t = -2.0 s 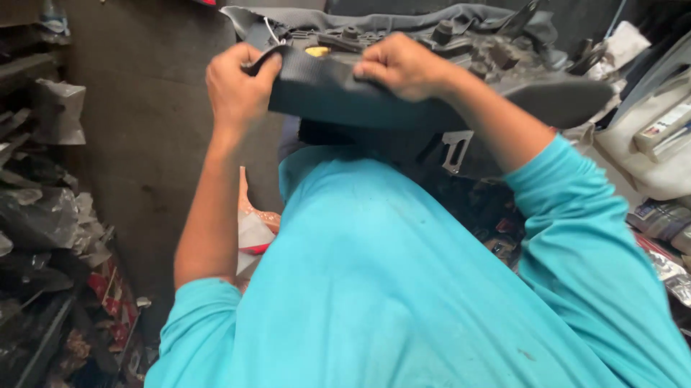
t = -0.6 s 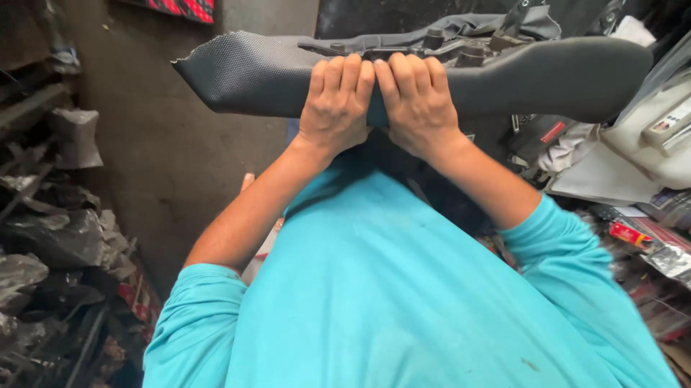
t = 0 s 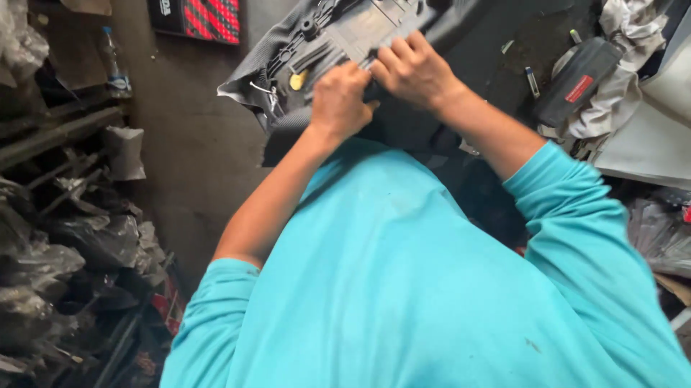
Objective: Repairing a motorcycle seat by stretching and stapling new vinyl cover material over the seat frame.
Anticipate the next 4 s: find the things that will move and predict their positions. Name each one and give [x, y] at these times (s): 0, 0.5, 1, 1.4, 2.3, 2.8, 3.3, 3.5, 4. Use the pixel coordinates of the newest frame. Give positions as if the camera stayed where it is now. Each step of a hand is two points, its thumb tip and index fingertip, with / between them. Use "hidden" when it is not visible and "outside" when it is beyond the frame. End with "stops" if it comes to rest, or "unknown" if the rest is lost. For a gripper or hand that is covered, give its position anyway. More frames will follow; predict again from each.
motorcycle seat with black vinyl cover: [362, 48] [375, 86] [361, 77] [369, 80] [361, 71] [363, 84] [371, 88] [374, 89] [379, 90]
metal staple gun: [469, 147] [475, 107] [417, 126] [400, 111] [400, 114] [399, 136] [399, 132] [399, 127] [401, 135]
left hand: [376, 105]/[367, 84] [382, 125]/[380, 117] [361, 125]/[368, 107] [370, 139]/[375, 111] [360, 112]/[365, 96] [378, 105]/[368, 62] unknown
right hand: [385, 73]/[389, 67] [444, 117]/[480, 112] [424, 143]/[421, 139] [391, 123]/[400, 130] [383, 131]/[395, 126] [394, 162]/[399, 139] [404, 149]/[404, 141] [408, 142]/[405, 140] [384, 143]/[393, 152]

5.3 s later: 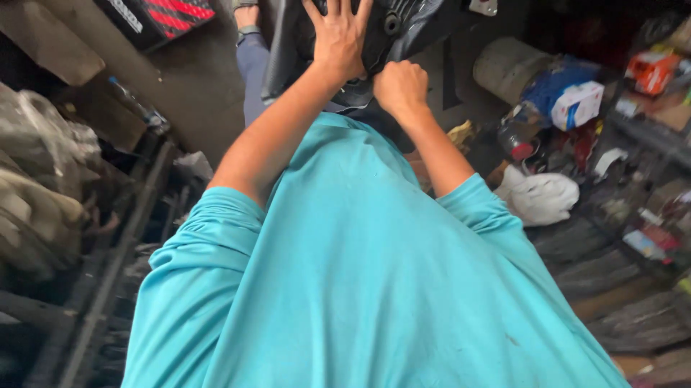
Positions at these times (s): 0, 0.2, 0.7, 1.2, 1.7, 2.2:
motorcycle seat with black vinyl cover: [362, 32] [352, 30] [358, 32] [368, 35] [372, 26] [361, 12]
metal staple gun: [483, 6] [483, 6] [483, 6] outside [434, 81] [386, 67]
left hand: [360, 74]/outside [354, 68]/outside [372, 80]/outside [344, 70]/outside [360, 47]/outside [364, 37]/outside
right hand: [384, 74]/[393, 79] [374, 78]/[383, 90] [363, 91]/[370, 91] [450, 14]/outside [448, 108]/[441, 81] [389, 83]/[406, 76]

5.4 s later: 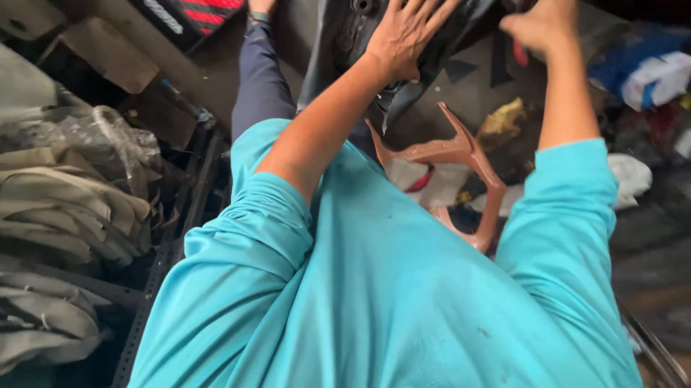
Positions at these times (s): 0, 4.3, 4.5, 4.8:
metal staple gun: [520, 45] hidden hidden [467, 107]
left hand: [412, 80]/outside [409, 83]/[415, 5] [412, 80]/[407, 1] [407, 82]/[411, 0]

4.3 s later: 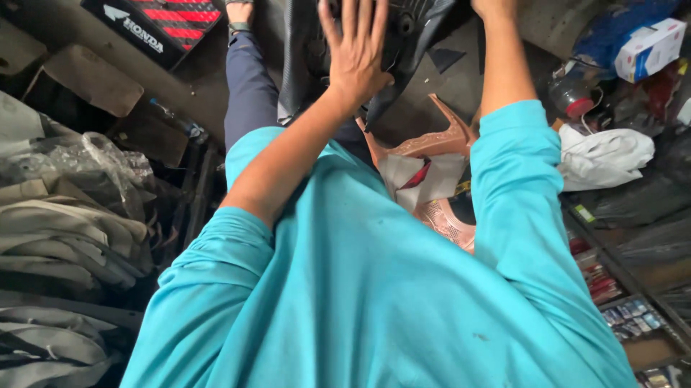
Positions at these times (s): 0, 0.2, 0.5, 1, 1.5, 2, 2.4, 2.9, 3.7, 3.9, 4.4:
motorcycle seat with black vinyl cover: [362, 41] [362, 45] [368, 42] [362, 39] [365, 21] [363, 52] [396, 49] outside outside outside outside
metal staple gun: hidden hidden [452, 103] [392, 103] [395, 117] [380, 116] [501, 64] hidden hidden hidden hidden
left hand: [389, 82]/outside [392, 78]/outside [387, 80]/outside [375, 51]/[379, 16] [372, 56]/[379, 6] [390, 58]/[397, 7] [416, 65]/[420, 3] outside outside outside outside

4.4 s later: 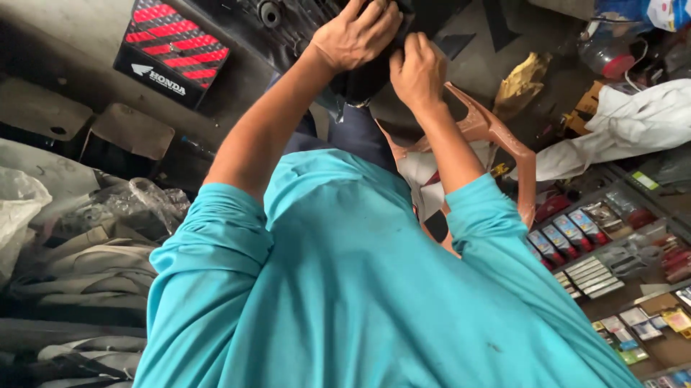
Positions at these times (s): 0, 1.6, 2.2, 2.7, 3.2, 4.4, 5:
motorcycle seat with black vinyl cover: [313, 32] hidden hidden outside outside outside outside

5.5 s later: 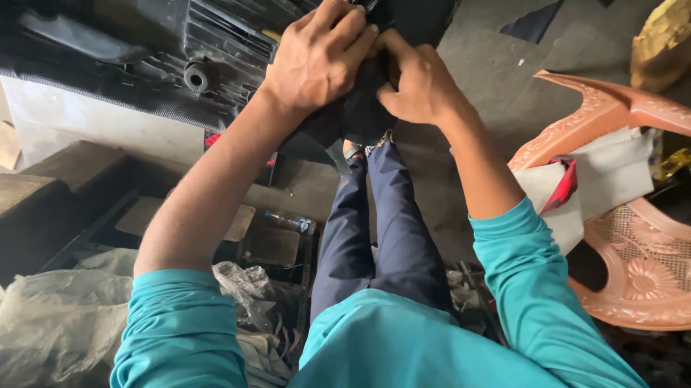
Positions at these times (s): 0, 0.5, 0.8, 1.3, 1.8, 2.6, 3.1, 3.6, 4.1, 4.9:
motorcycle seat with black vinyl cover: [189, 48] [185, 50] [195, 58] [191, 57] [193, 66] [178, 42] [181, 43] [177, 45] [181, 50] [183, 60]
left hand: [359, 53]/[367, 24] [360, 58]/[365, 33] [365, 62]/[367, 34] [366, 56]/[368, 35] [362, 56]/[366, 35] [353, 45]/[359, 25] [352, 45]/[349, 24] [349, 42]/[350, 23] [347, 43]/[349, 26] [340, 55]/[337, 41]

